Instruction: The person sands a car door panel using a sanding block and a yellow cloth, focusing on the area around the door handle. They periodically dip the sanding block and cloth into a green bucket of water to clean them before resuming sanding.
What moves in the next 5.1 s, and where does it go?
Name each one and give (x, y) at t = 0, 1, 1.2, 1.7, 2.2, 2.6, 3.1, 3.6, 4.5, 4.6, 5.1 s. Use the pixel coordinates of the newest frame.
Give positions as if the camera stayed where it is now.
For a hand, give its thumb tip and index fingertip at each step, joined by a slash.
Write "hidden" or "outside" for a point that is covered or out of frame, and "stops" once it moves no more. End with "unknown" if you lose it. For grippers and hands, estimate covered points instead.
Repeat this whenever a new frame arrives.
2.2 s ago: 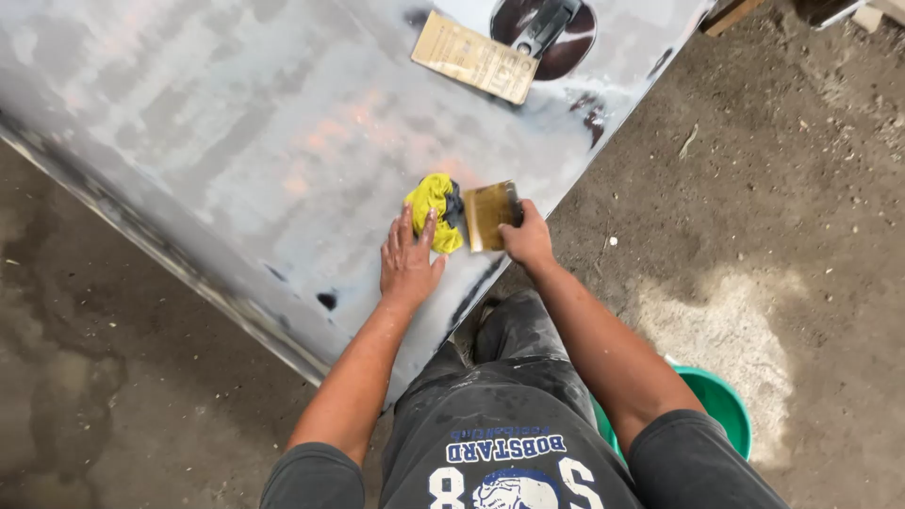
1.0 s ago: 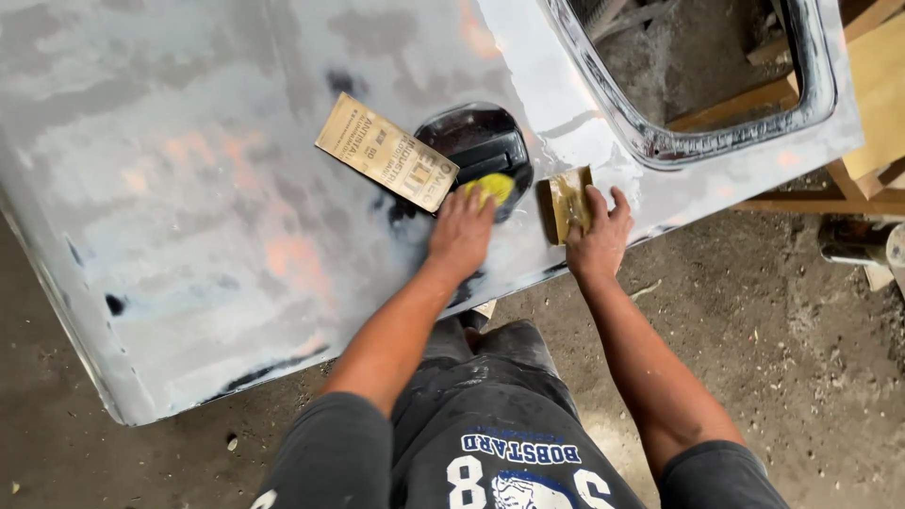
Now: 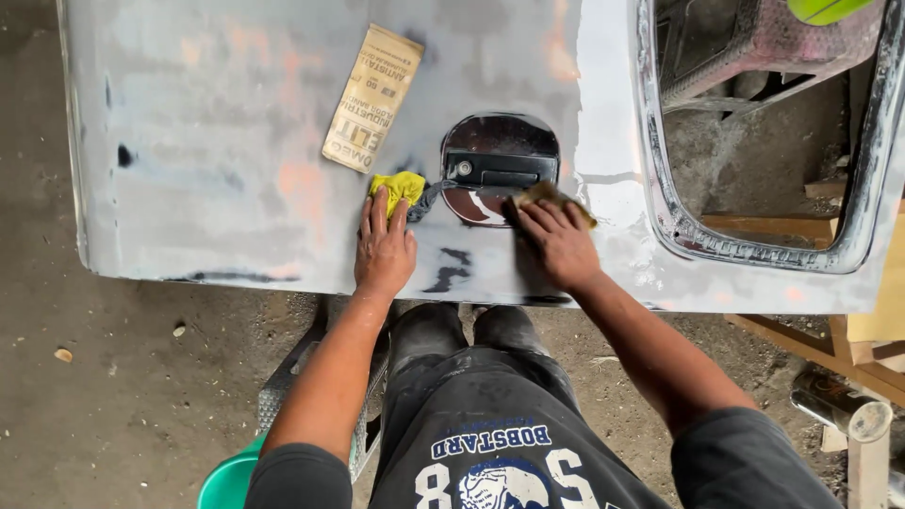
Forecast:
yellow and gray cloth: (402, 192) (416, 195) (417, 196) (416, 194) (415, 196) (413, 194) (424, 188) (514, 202) (418, 196) (417, 196) (394, 182)
sanding block with tan-backed sandpaper: (552, 208) (515, 210) (490, 209) (505, 213) (508, 214) (537, 213) (556, 215) (592, 216) (484, 210) (472, 208) (477, 202)
left hand: (410, 235)/(401, 200) (427, 235)/(422, 197) (426, 239)/(421, 201) (431, 241)/(421, 198) (434, 245)/(420, 196) (430, 252)/(419, 205) (431, 230)/(428, 191) (503, 230)/(512, 199) (414, 243)/(420, 203) (412, 240)/(418, 202) (398, 225)/(398, 186)
right hand: (523, 240)/(520, 207) (492, 238)/(506, 207) (479, 247)/(478, 208) (481, 240)/(481, 202) (491, 243)/(485, 206) (518, 232)/(511, 208) (545, 248)/(531, 219) (591, 247)/(575, 210) (481, 234)/(473, 205) (459, 236)/(456, 203) (469, 233)/(460, 198)

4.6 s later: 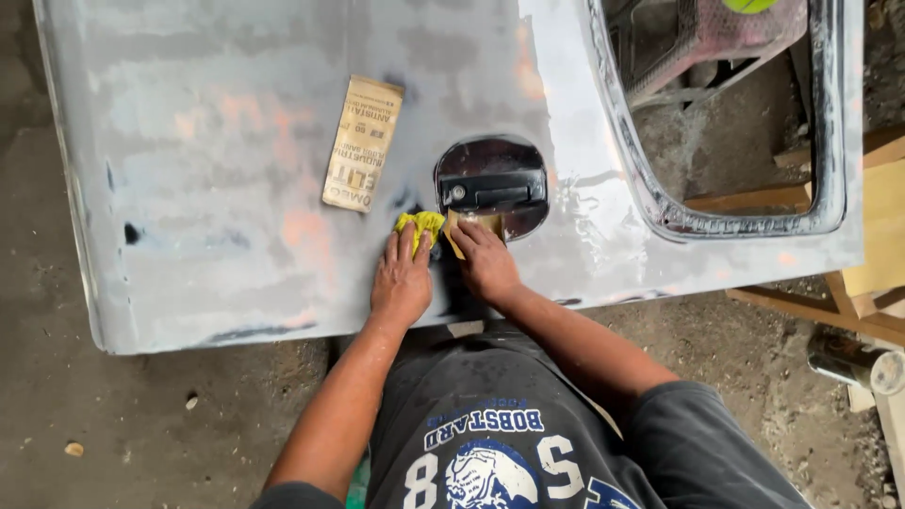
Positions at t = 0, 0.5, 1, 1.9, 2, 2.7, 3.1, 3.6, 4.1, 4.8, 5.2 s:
yellow and gray cloth: (421, 228) (398, 219) (425, 221) (429, 224) (429, 224) (426, 223) (426, 225) (428, 224) (428, 223) (430, 224) (469, 229)
sanding block with tan-backed sandpaper: (474, 230) (477, 224) (472, 231) (517, 225) (490, 233) (537, 225) (491, 230) (498, 229) (491, 231) (555, 222) (562, 229)
left hand: (423, 269)/(424, 233) (407, 258)/(402, 221) (435, 264)/(430, 224) (437, 266)/(429, 225) (437, 266)/(430, 224) (436, 266)/(428, 223) (441, 268)/(428, 225) (444, 268)/(430, 224) (443, 269)/(430, 225) (443, 269)/(430, 225) (480, 270)/(474, 231)
right hand: (466, 259)/(458, 228) (475, 254)/(461, 223) (462, 258)/(449, 229) (511, 245)/(495, 222) (481, 254)/(465, 229) (518, 244)/(511, 221) (490, 251)/(473, 231) (495, 250)/(479, 230) (497, 251)/(481, 231) (535, 243)/(515, 217) (546, 254)/(528, 228)

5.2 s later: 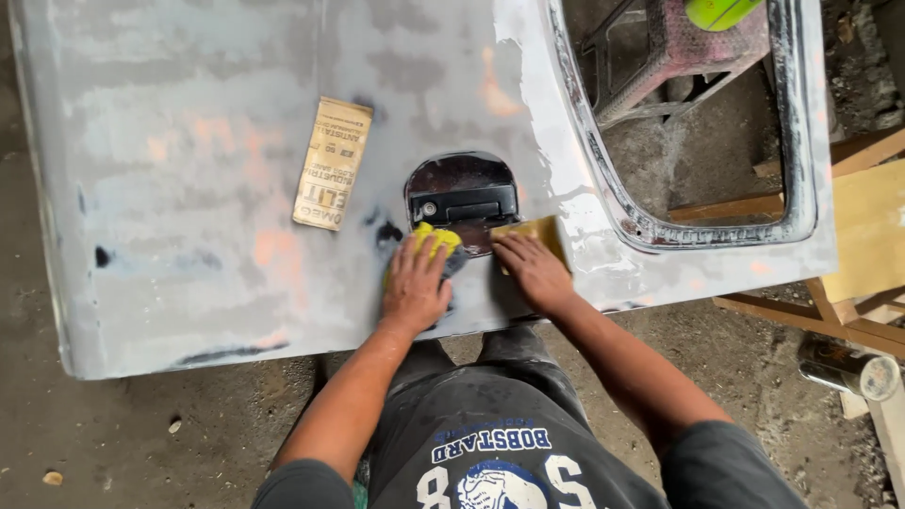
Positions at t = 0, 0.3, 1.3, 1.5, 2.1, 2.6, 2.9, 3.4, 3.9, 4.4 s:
yellow and gray cloth: (437, 242) (506, 222) (382, 241) (380, 241) (379, 240) (423, 217) (404, 198) (464, 165) (390, 179) (389, 178)
sanding block with tan-backed sandpaper: (530, 240) (586, 247) (457, 245) (507, 235) (474, 248) (517, 173) (499, 165) (541, 182) (507, 166) (466, 157)
left hand: (448, 283)/(441, 244) (509, 252)/(502, 220) (388, 277)/(381, 242) (384, 276)/(380, 242) (407, 260)/(383, 236) (447, 245)/(434, 215) (419, 222)/(407, 197) (496, 173)/(505, 172) (399, 197)/(390, 176) (410, 198)/(389, 174)
right hand: (515, 266)/(497, 239) (565, 255)/(559, 231) (448, 265)/(437, 239) (479, 250)/(474, 232) (473, 261)/(458, 243) (524, 179)/(515, 157) (478, 211)/(474, 176) (545, 184)/(558, 143) (527, 157)/(527, 143) (472, 156)/(470, 142)

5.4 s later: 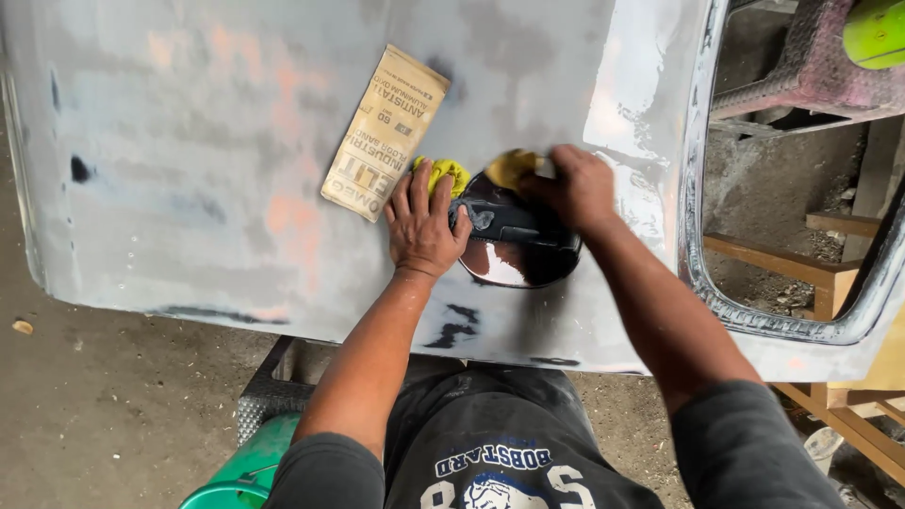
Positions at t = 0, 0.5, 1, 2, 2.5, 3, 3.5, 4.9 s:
sanding block with tan-backed sandpaper: (522, 171) (526, 164) (534, 163) (561, 175) (558, 150) (536, 158) (561, 161) (593, 147)
right hand: (524, 181)/(554, 171) (525, 174)/(556, 162) (530, 172)/(566, 166) (565, 186)/(596, 173) (572, 160)/(584, 145) (521, 197)/(546, 156) (577, 163)/(566, 147) (598, 146)/(612, 147)

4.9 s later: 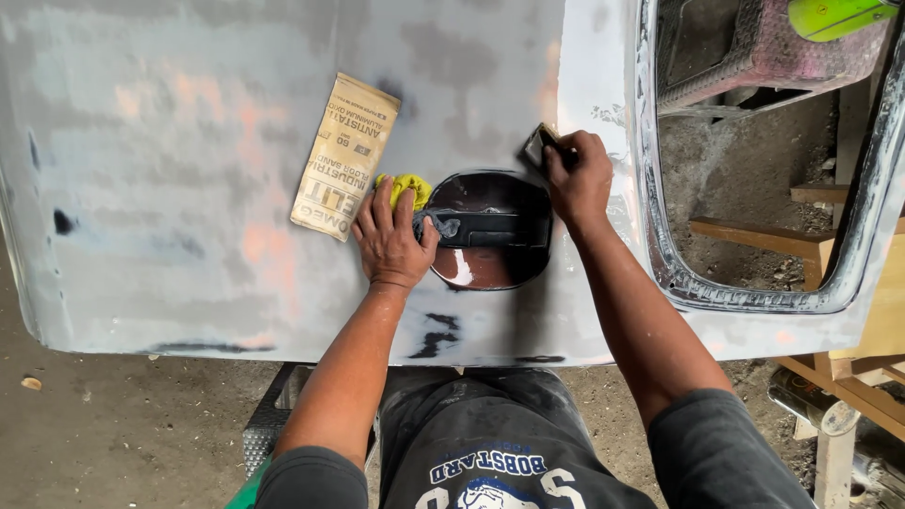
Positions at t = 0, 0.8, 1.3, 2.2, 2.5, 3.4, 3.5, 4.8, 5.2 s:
yellow and gray cloth: (409, 194) (410, 193) (410, 194) (412, 193) (411, 195) (411, 194) (410, 194) (492, 241) (547, 269)
sanding block with tan-backed sandpaper: (546, 150) (532, 168) (526, 181) (471, 185) (527, 187) (550, 192) (509, 184) (597, 277) (574, 304)
left hand: (428, 222)/(409, 190) (430, 222)/(411, 191) (429, 221)/(409, 191) (429, 220)/(411, 191) (431, 218)/(411, 189) (429, 220)/(409, 191) (429, 220)/(410, 190) (467, 271)/(489, 250) (540, 303)/(557, 273)
right hand: (550, 149)/(564, 148) (539, 170)/(538, 154) (530, 195)/(526, 161) (472, 194)/(467, 172) (522, 180)/(528, 171) (534, 190)/(542, 182) (502, 188)/(506, 177) (593, 271)/(608, 276) (564, 298)/(592, 290)

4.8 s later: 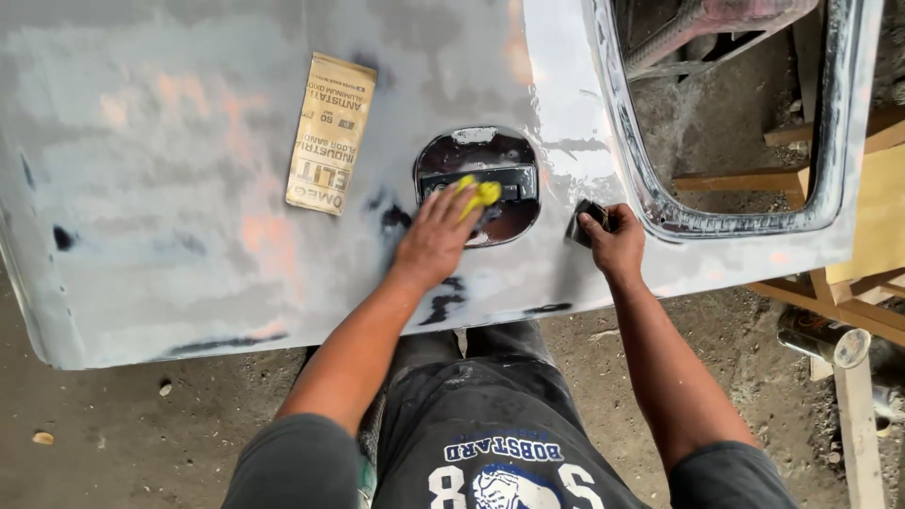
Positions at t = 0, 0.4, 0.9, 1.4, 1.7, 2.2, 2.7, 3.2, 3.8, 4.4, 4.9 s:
yellow and gray cloth: (479, 195) (537, 218) (363, 235) (369, 249) stops
sanding block with tan-backed sandpaper: (587, 222) (569, 250) (555, 255) (523, 226) (472, 245) (463, 250) (447, 250) (445, 249) (520, 234) (474, 247) (445, 250)
left hand: (460, 229)/(478, 204) (535, 251)/(547, 220) (377, 279)/(367, 241) (387, 290)/(372, 254) (379, 296)/(371, 257) (377, 300)/(374, 261) stops
right hand: (581, 217)/(597, 220) (558, 246)/(584, 233) (541, 275)/(556, 242) (523, 252)/(513, 218) (450, 264)/(460, 229) (425, 269)/(464, 223) (411, 270)/(447, 223) (419, 284)/(438, 230) (488, 270)/(504, 217) (430, 267)/(468, 221) (416, 275)/(451, 223)

